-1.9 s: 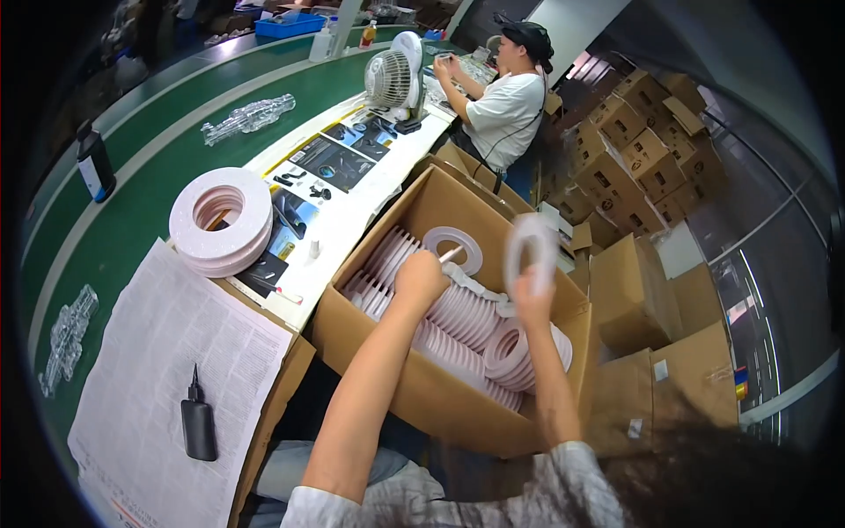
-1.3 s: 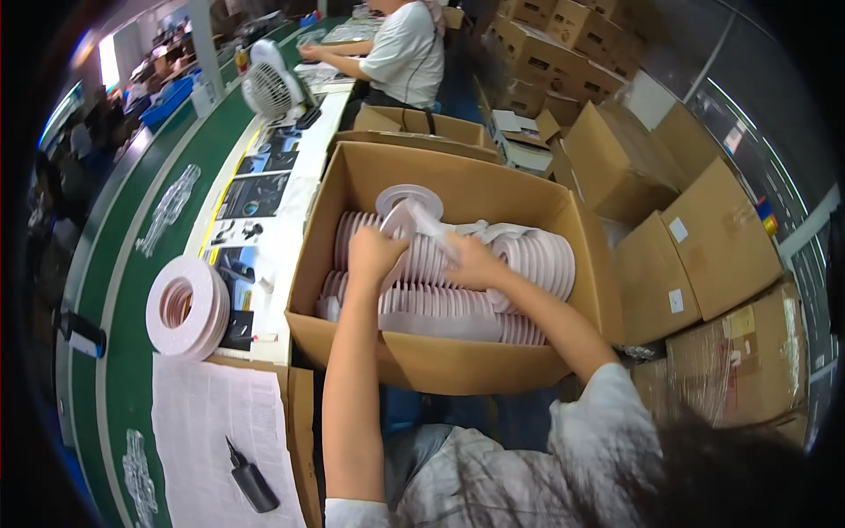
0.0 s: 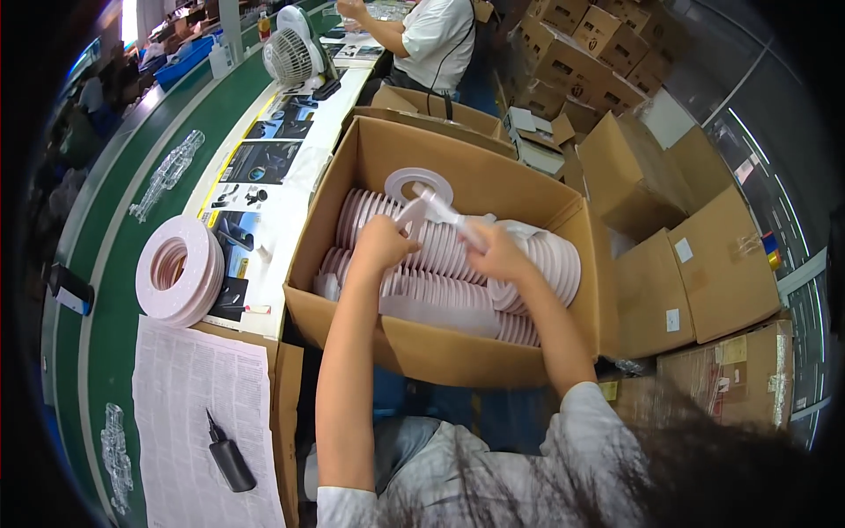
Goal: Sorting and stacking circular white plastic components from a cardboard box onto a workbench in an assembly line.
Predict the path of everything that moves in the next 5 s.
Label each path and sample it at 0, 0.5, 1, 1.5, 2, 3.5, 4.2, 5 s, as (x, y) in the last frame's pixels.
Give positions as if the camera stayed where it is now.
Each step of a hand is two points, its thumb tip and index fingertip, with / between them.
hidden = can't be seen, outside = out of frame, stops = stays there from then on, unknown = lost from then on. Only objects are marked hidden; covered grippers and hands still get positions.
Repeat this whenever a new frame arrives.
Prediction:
white plastic ring: (449, 218) (459, 216) (466, 242) (453, 209) (433, 218) (182, 239) (169, 255) (169, 255)
white plastic ring: (405, 231) (427, 196) (430, 199) (377, 182) (429, 220) hidden hidden hidden
left hand: (414, 243)/(398, 241) (418, 221)/(410, 206) (414, 230)/(409, 220) (389, 192)/(380, 202) (367, 175)/(416, 206) (345, 224)/(332, 215) (355, 216)/(342, 201) (405, 251)/(385, 251)
right hand: (478, 233)/(478, 227) (456, 245)/(457, 234) (450, 247)/(452, 240) (466, 226)/(457, 213) (458, 219)/(473, 188) (184, 243)/(176, 193) (209, 276)/(164, 236) (523, 287)/(511, 263)

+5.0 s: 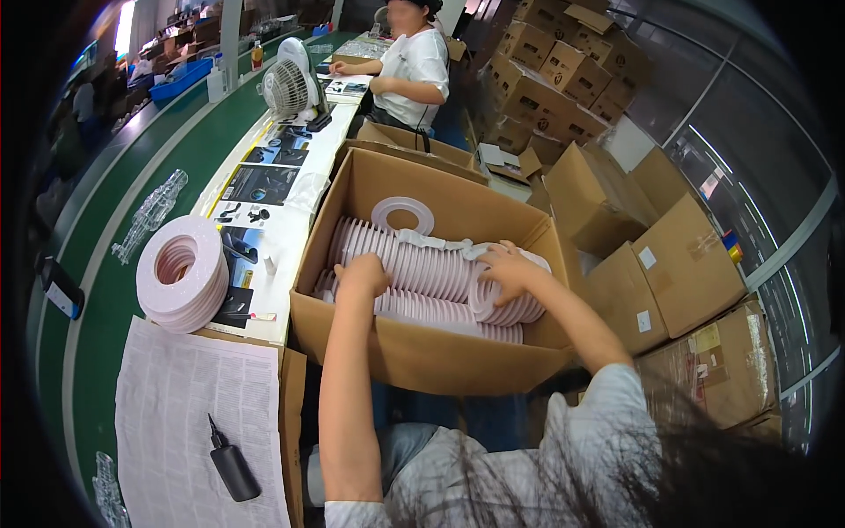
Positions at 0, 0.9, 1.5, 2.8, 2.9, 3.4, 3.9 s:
white plastic ring: (496, 284) (454, 250) (399, 250) (446, 202) (464, 185) (445, 234) (442, 222)
white plastic ring: hidden (455, 255) (391, 254) (383, 233) (385, 225) (375, 252) (399, 265)
left hand: (393, 274)/(373, 275) (390, 270)/(382, 267) (419, 271)/(398, 262) (358, 223)/(375, 231) (348, 217)/(372, 221) (376, 225)/(387, 245) (405, 256)/(401, 261)
right hand: (500, 303)/(488, 283) (457, 249)/(468, 255) (412, 234)/(392, 241) (474, 217)/(452, 217) (486, 214)/(465, 200) (448, 230)/(441, 228) (437, 247)/(437, 229)

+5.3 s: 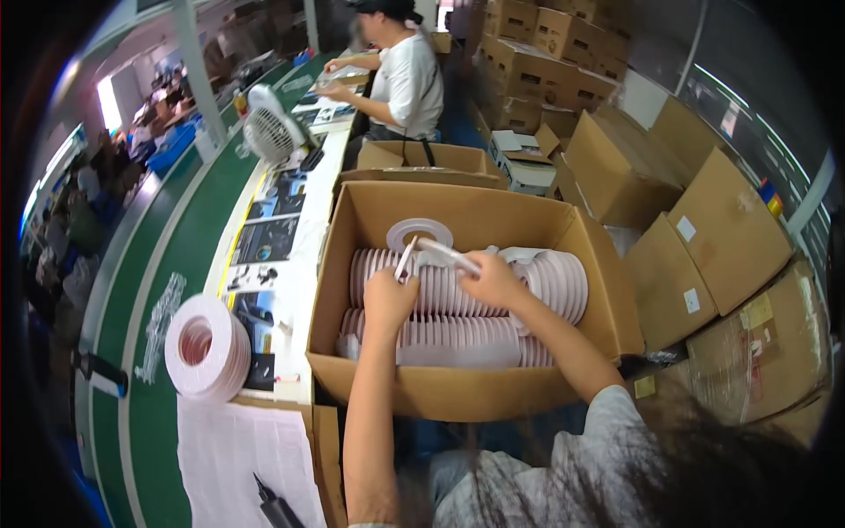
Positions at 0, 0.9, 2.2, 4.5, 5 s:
white plastic ring: (449, 256) (437, 267) (531, 199) (464, 259) (454, 282)
white plastic ring: (404, 261) (402, 289) (410, 287) (417, 240) (426, 280)
left hand: (410, 280)/(402, 285) (416, 282)/(402, 286) (415, 286)/(403, 293) (429, 277)/(423, 268) (418, 293)/(414, 286)
right hand: (464, 274)/(461, 265) (464, 265)/(460, 258) (492, 244)/(492, 242) (469, 282)/(471, 280) (465, 289)/(465, 287)

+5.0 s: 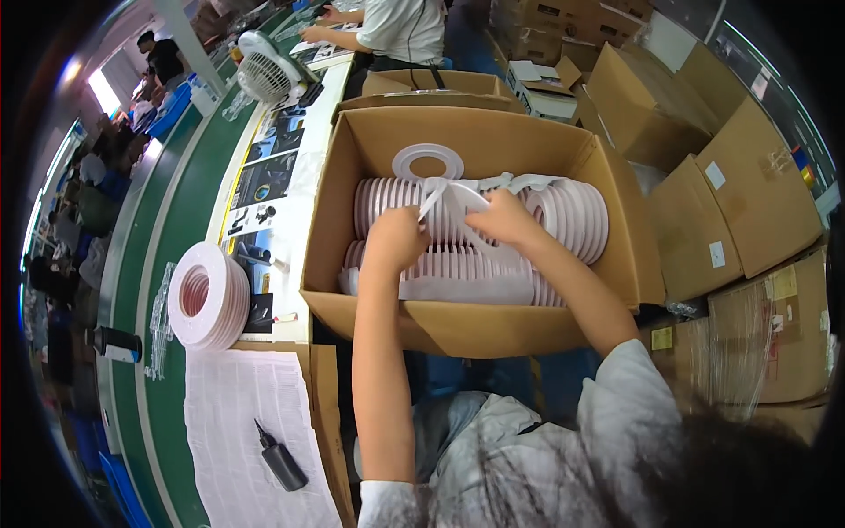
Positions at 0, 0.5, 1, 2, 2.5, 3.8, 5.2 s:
white plastic ring: (465, 211) (449, 186) (452, 199) (191, 283) (199, 298) stops
white plastic ring: (430, 209) (402, 191) (448, 199) hidden hidden hidden hidden
white plastic ring: hidden hidden hidden hidden hidden (481, 171) (464, 186)
white plastic ring: hidden hidden hidden hidden hidden (481, 179) (426, 185)
left hand: (422, 222)/(418, 215) (361, 181)/(388, 183) (424, 198)/(418, 191) (178, 292)/(161, 294) (189, 317)/(172, 315) (405, 185)/(398, 198) (411, 170)/(425, 186)
right hand: (474, 219)/(475, 216) (481, 194)/(479, 165) (475, 194)/(480, 175) (466, 215)/(458, 204) (484, 208)/(480, 205) (512, 171)/(514, 163) (468, 180)/(477, 165)

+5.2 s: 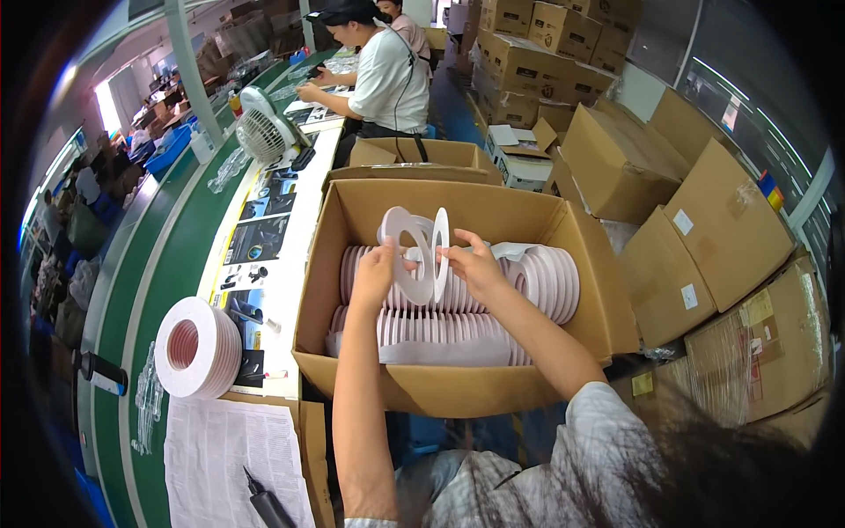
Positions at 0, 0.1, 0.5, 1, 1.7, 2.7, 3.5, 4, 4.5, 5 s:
white plastic ring: (441, 255) (445, 256) (453, 234) (467, 203) (486, 234) (483, 204) (442, 243) (449, 242) (448, 248) (437, 233)
white plastic ring: (407, 255) (405, 257) (394, 253) (410, 241) (395, 277) (397, 262) (412, 265) (418, 223) (383, 222) (365, 250)
left hand: (393, 240)/(405, 255) (376, 235)/(399, 253) (364, 234)/(391, 251) (383, 246)/(404, 246) (401, 266)/(395, 277) (399, 267)/(383, 273) (410, 277)/(397, 280) (425, 266)/(410, 247) (411, 264)/(397, 260) (330, 246)/(363, 245)
right hand: (445, 250)/(454, 234) (452, 246)/(461, 231) (480, 228)/(477, 208) (479, 236)/(492, 190) (488, 237)/(484, 223) (470, 238)/(475, 235) (461, 261)/(461, 256) (460, 259)/(461, 257) (451, 264)/(456, 263) (468, 235)/(463, 222)

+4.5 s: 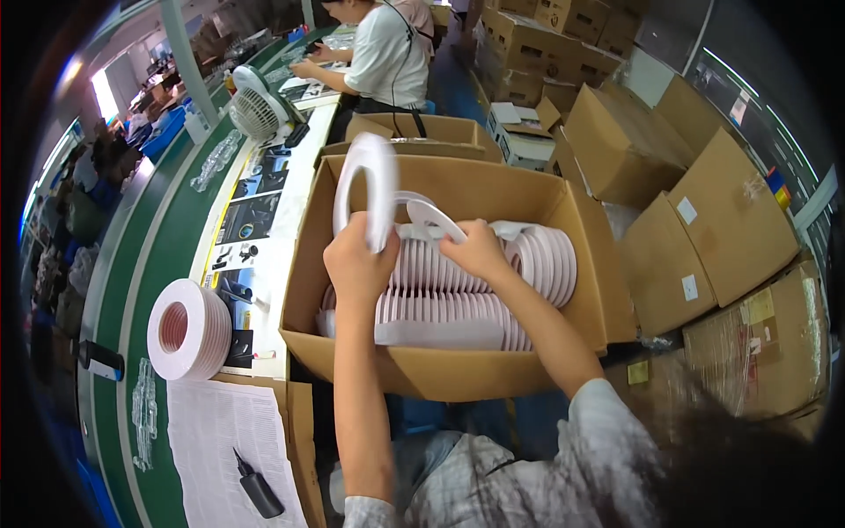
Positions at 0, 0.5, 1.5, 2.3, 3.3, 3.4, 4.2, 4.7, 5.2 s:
white plastic ring: (434, 220) (421, 204) (159, 294) (161, 321) stops
white plastic ring: (366, 193) (348, 222) (175, 285) hidden hidden hidden hidden hidden hidden
white plastic ring: hidden hidden hidden hidden (437, 230) (414, 234) (389, 252) (414, 230) (421, 227)
white plastic ring: hidden hidden hidden hidden (437, 236) (411, 239) (381, 257) (362, 246) (336, 213)
left hand: (395, 236)/(380, 232) (311, 218)/(346, 217) (382, 243)/(373, 225) (399, 254)/(388, 255) (380, 230)/(370, 226) (396, 237)/(378, 229) (405, 258)/(396, 263) (333, 232)/(352, 234) (313, 228)/(338, 217)
right hand: (439, 237)/(444, 235) (455, 206)/(451, 193) (177, 264)/(175, 237) (478, 232)/(469, 218) (438, 223)/(440, 225) (424, 211)/(422, 225) (398, 226)/(389, 235) (434, 199)/(421, 205) (438, 199)/(427, 202)

